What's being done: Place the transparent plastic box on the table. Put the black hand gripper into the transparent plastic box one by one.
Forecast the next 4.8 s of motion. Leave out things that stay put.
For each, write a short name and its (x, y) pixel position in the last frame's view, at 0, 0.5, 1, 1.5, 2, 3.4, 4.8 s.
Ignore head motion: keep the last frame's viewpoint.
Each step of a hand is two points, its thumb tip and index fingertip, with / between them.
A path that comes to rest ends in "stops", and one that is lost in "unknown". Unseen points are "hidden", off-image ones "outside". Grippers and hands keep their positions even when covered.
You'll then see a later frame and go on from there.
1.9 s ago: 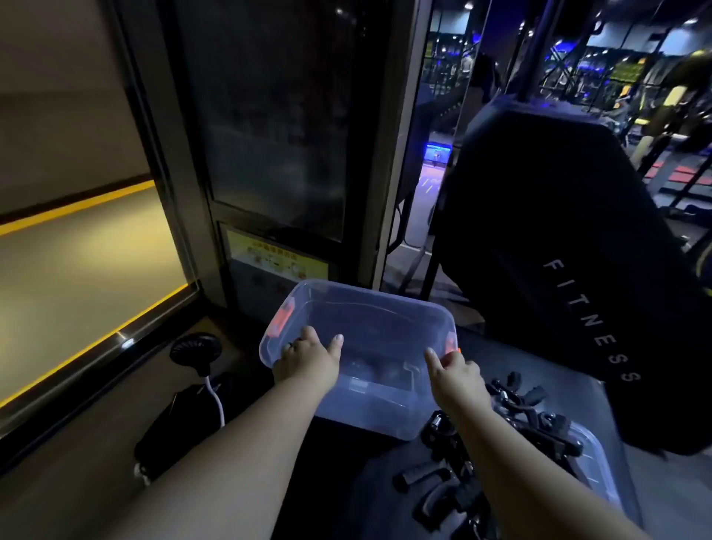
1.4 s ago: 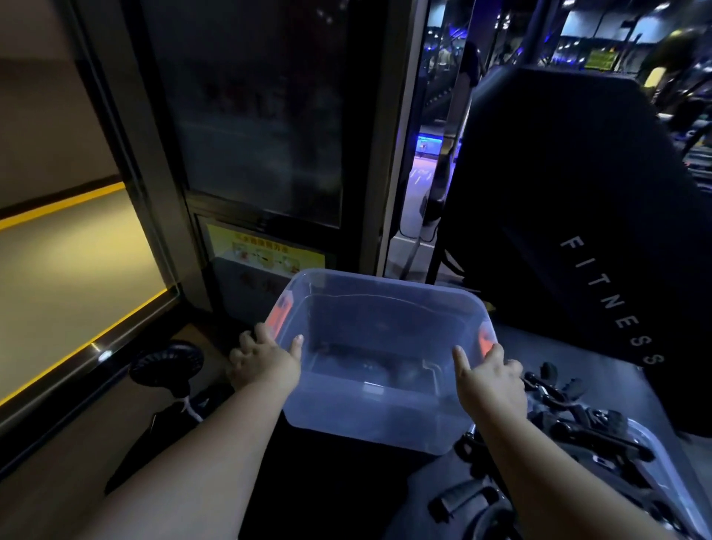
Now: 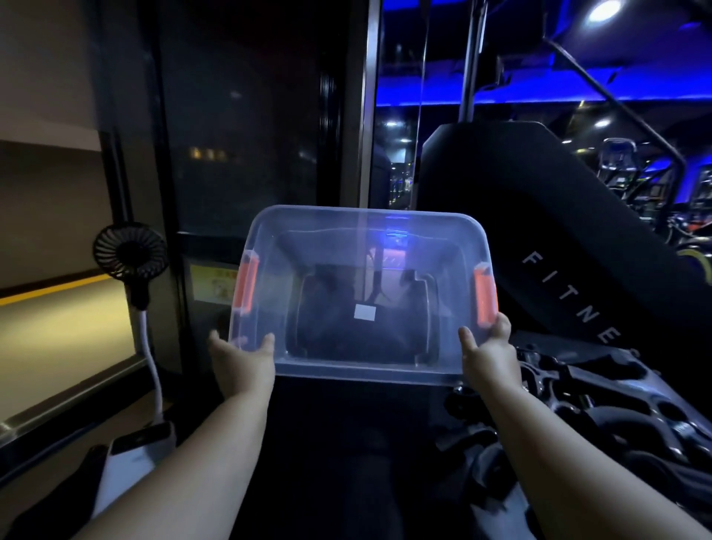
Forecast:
transparent plastic box with orange latches: (365, 295) (357, 310) (349, 310) (338, 318) (336, 317) (330, 319) (329, 317)
black hand gripper: hidden hidden hidden hidden hidden (630, 415) (605, 380)
left hand: (271, 334)/(216, 333) (308, 375)/(305, 392) (318, 387)/(324, 409) (320, 400)/(318, 413) (316, 393)/(314, 415) (312, 395)/(308, 414) (311, 394)/(307, 411)
right hand: (465, 328)/(496, 315) (457, 353)/(492, 333) (453, 358)/(485, 336) (449, 356)/(488, 352) (495, 431)/(521, 411) (568, 409)/(600, 416) (545, 415)/(624, 376)

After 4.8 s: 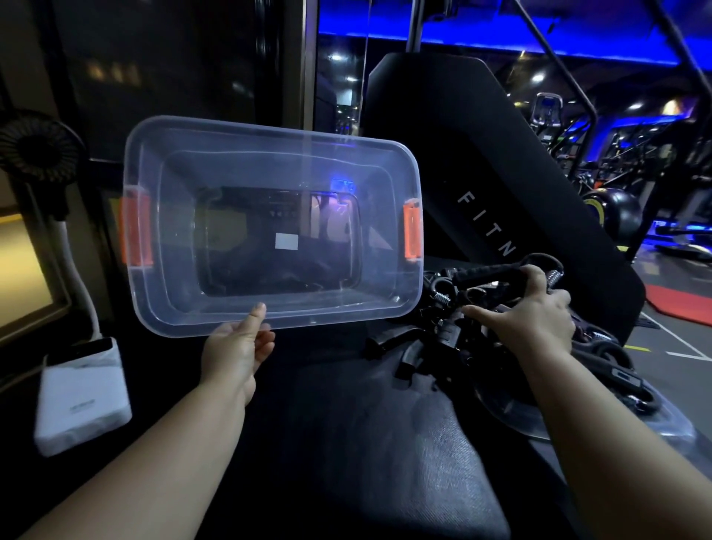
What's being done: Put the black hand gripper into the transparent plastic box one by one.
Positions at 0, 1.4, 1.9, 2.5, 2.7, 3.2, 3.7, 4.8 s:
transparent plastic box with orange latches: (276, 229) (290, 223) (284, 227) (283, 226) (282, 228) (285, 227) (282, 227) (276, 230)
black hand gripper: (510, 275) (357, 264) (356, 257) stops
right hand: (463, 306)/(524, 272) (359, 254)/(366, 246) (362, 242)/(365, 242) (363, 251)/(358, 233) (355, 255)/(355, 233) (341, 287)/(351, 234) (333, 273)/(342, 236) (389, 360)/(396, 347)

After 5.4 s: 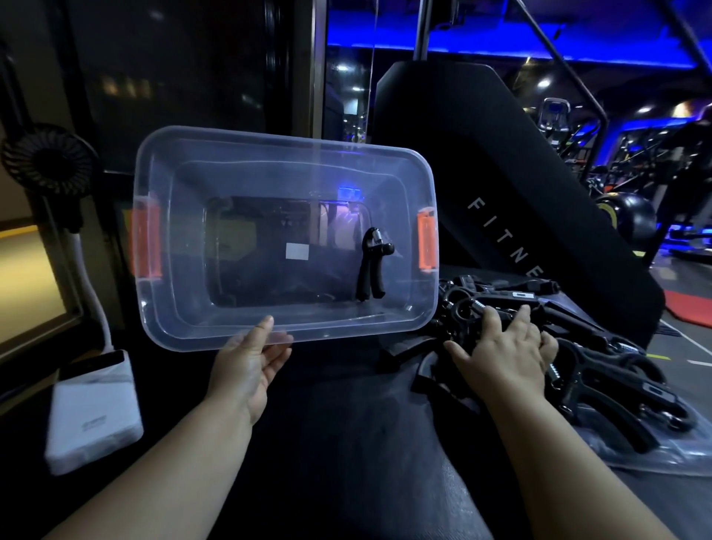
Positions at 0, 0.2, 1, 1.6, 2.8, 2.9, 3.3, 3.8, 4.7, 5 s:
black hand gripper: (484, 332) (481, 333) (460, 345) (414, 361) (358, 341) (365, 337) (367, 341) (382, 341) (363, 262) (353, 270)
right hand: (449, 338)/(490, 305) (443, 350)/(492, 304) (433, 338)/(481, 339) (405, 344)/(427, 345) (381, 353)/(381, 332) (383, 351)/(383, 330) (380, 365)/(379, 346) (386, 374)/(407, 365) (369, 276)/(365, 255) (361, 282)/(356, 262)

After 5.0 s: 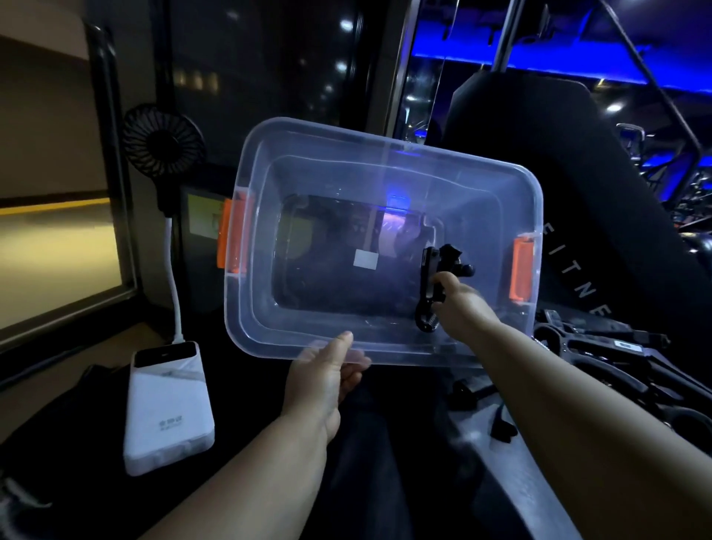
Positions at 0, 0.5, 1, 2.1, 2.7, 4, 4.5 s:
black hand gripper: (489, 403) (489, 403) (489, 403) (497, 397) (489, 415) (445, 450) (444, 434)
right hand: (438, 303)/(432, 280) (436, 296)/(435, 286) (435, 299)/(435, 283) (506, 389)/(506, 390) (483, 416)/(488, 416) (456, 513)/(431, 418) (458, 458)/(472, 387)

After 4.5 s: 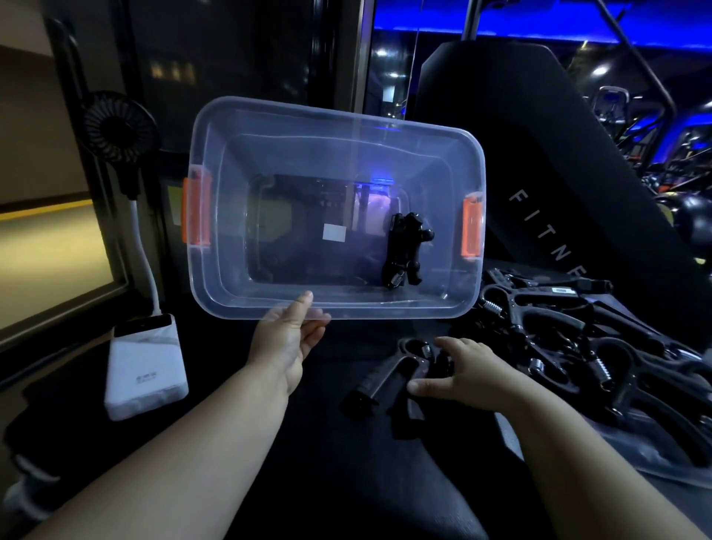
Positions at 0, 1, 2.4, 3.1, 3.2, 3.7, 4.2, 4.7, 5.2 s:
black hand gripper: (398, 376) (404, 356) (383, 253) stops
right hand: (403, 391)/(428, 337) (400, 382)/(415, 323) (391, 244)/(395, 205) (390, 240)/(404, 222) (389, 240)/(408, 221) (375, 260)/(388, 221) (370, 246)/(386, 204) (436, 290)/(451, 270) (473, 321)/(494, 302)

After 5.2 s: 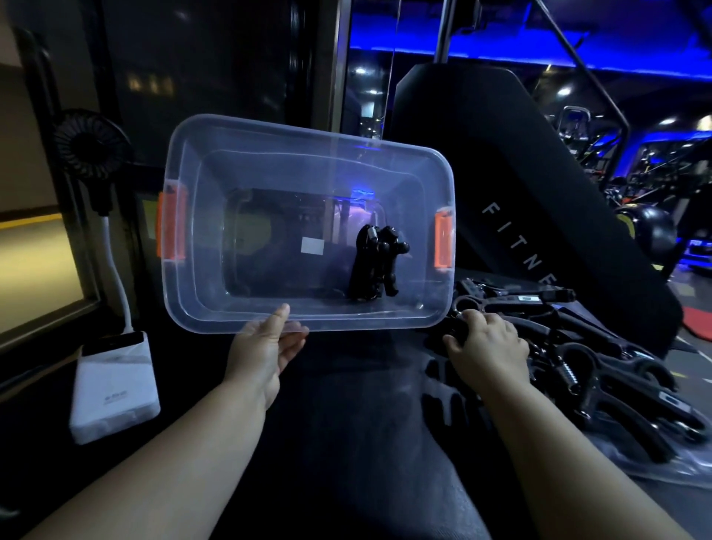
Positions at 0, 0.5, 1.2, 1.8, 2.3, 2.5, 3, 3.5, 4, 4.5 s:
black hand gripper: (489, 320) (489, 321) (488, 342) (468, 352) (442, 349) stops
black hand gripper: hidden hidden hidden hidden (461, 408) (461, 410) (429, 409) (422, 408) (401, 410) (386, 406)
right hand: (445, 330)/(466, 311) (481, 358)/(484, 327) (507, 366)/(496, 349) (472, 376)/(446, 347) (437, 369)/(451, 341) (449, 370)/(480, 354) (434, 374)/(456, 367) (406, 408)/(418, 361) (372, 455)/(382, 363) (359, 418)/(390, 377)

